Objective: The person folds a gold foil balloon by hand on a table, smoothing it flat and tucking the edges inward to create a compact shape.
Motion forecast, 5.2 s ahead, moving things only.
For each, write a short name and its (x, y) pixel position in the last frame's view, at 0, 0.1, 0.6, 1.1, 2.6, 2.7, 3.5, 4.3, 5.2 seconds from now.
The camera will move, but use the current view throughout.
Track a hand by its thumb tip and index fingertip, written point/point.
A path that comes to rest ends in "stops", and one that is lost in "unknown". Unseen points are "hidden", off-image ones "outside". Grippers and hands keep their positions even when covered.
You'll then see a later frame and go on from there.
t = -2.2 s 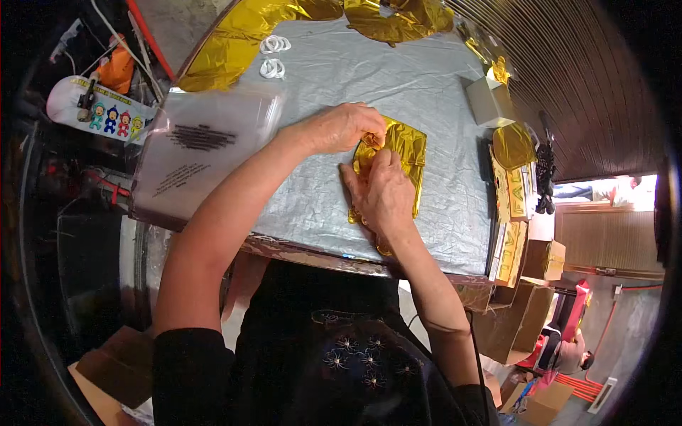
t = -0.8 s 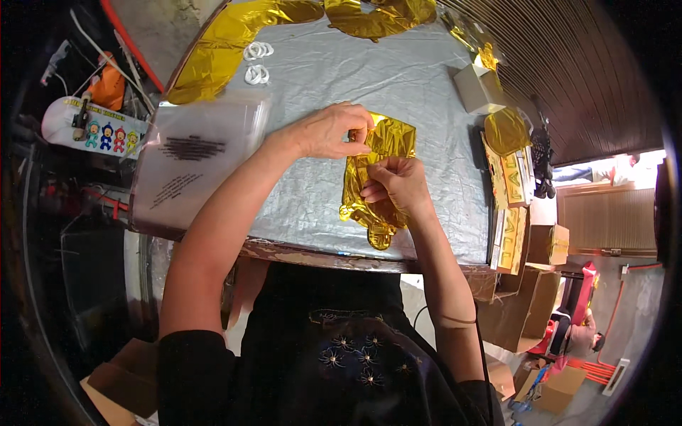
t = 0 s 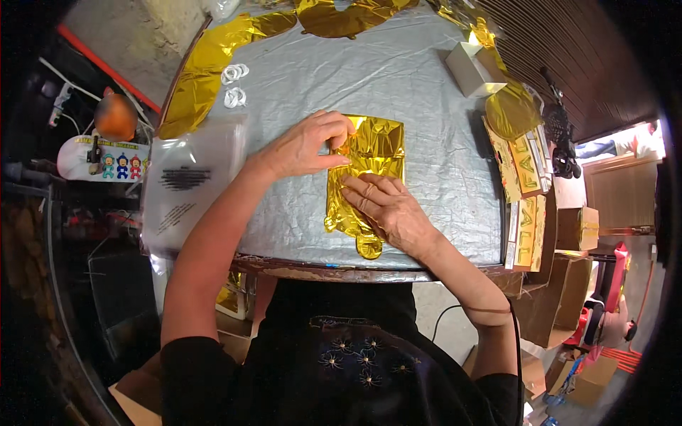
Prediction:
gold foil balloon: (367, 179) (367, 179) (363, 180) (365, 180) (364, 181) (365, 181) (363, 181) (364, 162) (366, 162)
left hand: (344, 162)/(337, 146) (344, 162)/(336, 148) (336, 178)/(337, 171) (336, 174)/(333, 164) (342, 193)/(337, 168) (343, 193)/(336, 169) (312, 186)/(337, 178) (319, 184)/(326, 175) (324, 190)/(327, 184)
right hand: (361, 215)/(346, 190) (361, 215)/(345, 191) (358, 215)/(341, 189) (376, 211)/(357, 191) (411, 178)/(392, 166) (409, 181)/(394, 170) (411, 190)/(396, 181) (412, 192)/(394, 181) (407, 195)/(401, 182)

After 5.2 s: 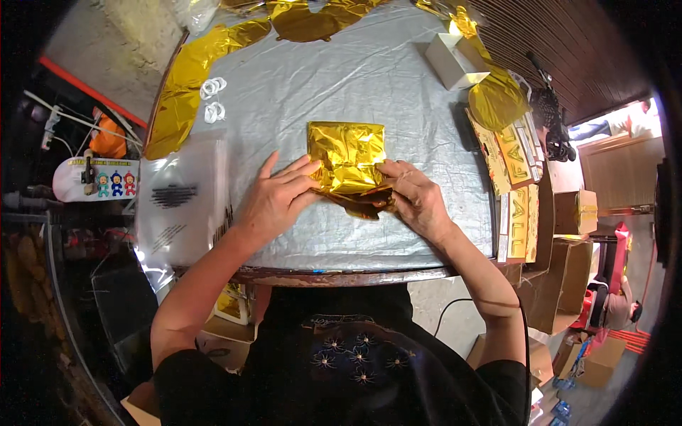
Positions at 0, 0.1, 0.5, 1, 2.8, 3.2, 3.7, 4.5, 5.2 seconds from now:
gold foil balloon: (347, 165) (347, 158) (348, 161) (348, 160) (346, 162) (347, 164) (348, 163) (351, 155) (345, 184)
left hand: (308, 197)/(310, 190) (313, 194)/(311, 188) (317, 194)/(311, 183) (318, 190)/(308, 190) (320, 188)/(307, 157) (334, 192)/(328, 150) (332, 192)/(327, 148) (326, 180)/(328, 125) (334, 222)/(350, 204)

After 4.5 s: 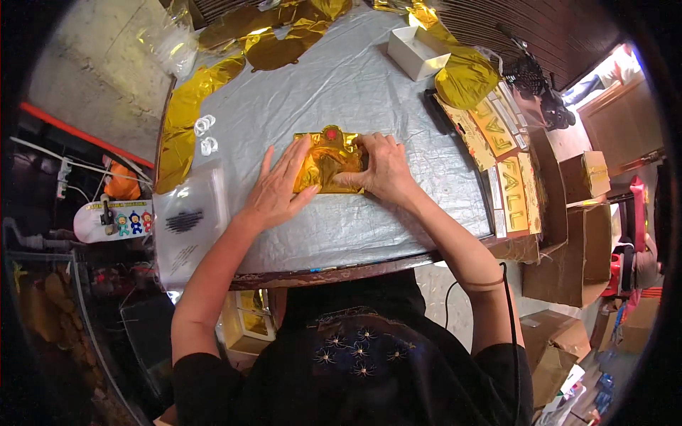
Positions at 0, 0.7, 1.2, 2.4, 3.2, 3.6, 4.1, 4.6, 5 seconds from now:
gold foil balloon: (331, 162) (328, 189) (326, 185) stops
left hand: (314, 189)/(305, 139) (324, 224)/(334, 206) (336, 226)/(330, 217) (329, 207)/(321, 213) (330, 210)/(322, 211) (339, 229)/(332, 219) (334, 220)/(329, 212) (318, 234)/(301, 205) (316, 221)/(304, 220)
right hand: (338, 180)/(357, 145) (365, 214)/(351, 188) (363, 210)/(359, 198) (356, 201)/(363, 195) (370, 219)/(355, 204) (371, 216)/(355, 204) (361, 212)/(358, 203) (369, 209)/(371, 203) (367, 207)/(372, 204)

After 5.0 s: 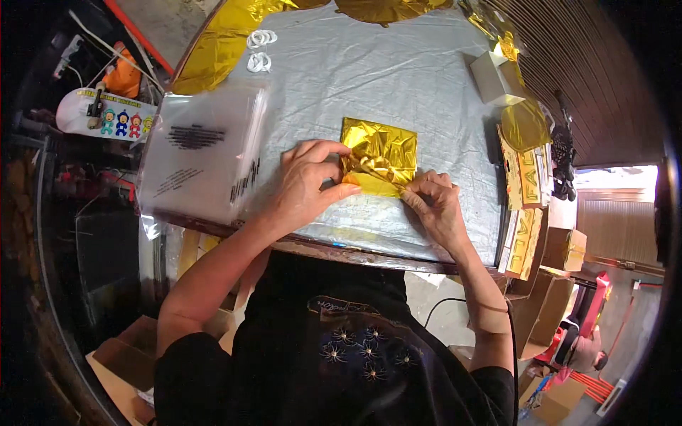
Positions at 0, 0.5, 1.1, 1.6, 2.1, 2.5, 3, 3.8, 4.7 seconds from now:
left hand: (353, 192)/(337, 185) (363, 182)/(350, 146) (378, 168)/(359, 152) (375, 165)/(358, 149) (373, 164)/(359, 148) (354, 166)/(352, 128) (365, 182)/(347, 117) (366, 150)/(351, 147) (370, 193)/(383, 149)
right hand: (403, 197)/(408, 196) (401, 193)/(405, 195) (396, 195)/(402, 198) (397, 199)/(407, 192) (361, 227)/(384, 167) stops

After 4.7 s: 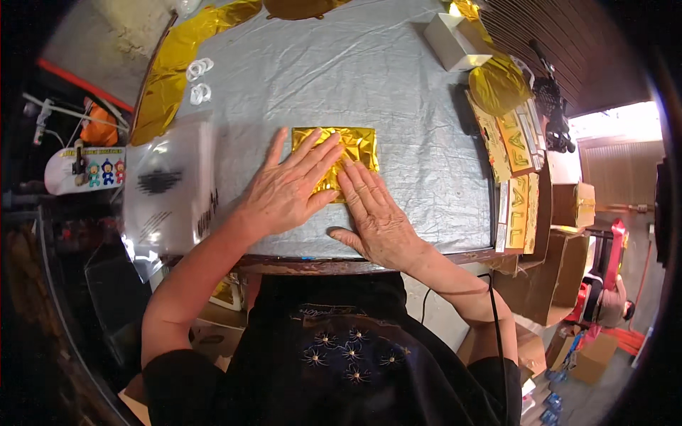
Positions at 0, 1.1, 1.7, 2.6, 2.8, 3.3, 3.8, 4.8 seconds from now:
right hand: (335, 234)/(346, 169) (357, 204)/(365, 170) (374, 185)/(369, 168) (379, 186)/(370, 167) (378, 187)/(367, 167) (379, 185)/(367, 165) (378, 175)/(368, 161) (380, 187)/(366, 169)

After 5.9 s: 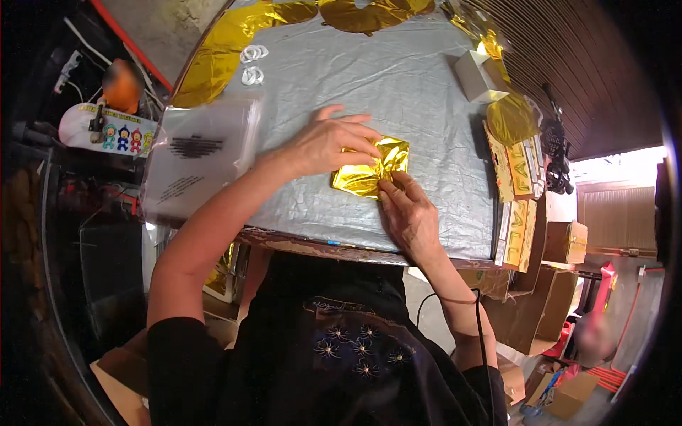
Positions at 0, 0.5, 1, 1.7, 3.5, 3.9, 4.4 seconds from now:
gold foil balloon: (371, 167) (371, 167) (369, 161) (377, 182) (382, 156) stops
left hand: (366, 165)/(373, 159) (363, 169)/(367, 163) (353, 177)/(362, 170) (369, 172)/(381, 163) (328, 119)/(369, 97) (349, 121)/(391, 113) (358, 125)/(390, 114)
right hand: (384, 196)/(383, 182) (378, 200)/(382, 180) (376, 194)/(382, 173) (409, 184)/(401, 180) (430, 173)/(418, 155) (411, 183)/(402, 164) (433, 174)/(425, 149)

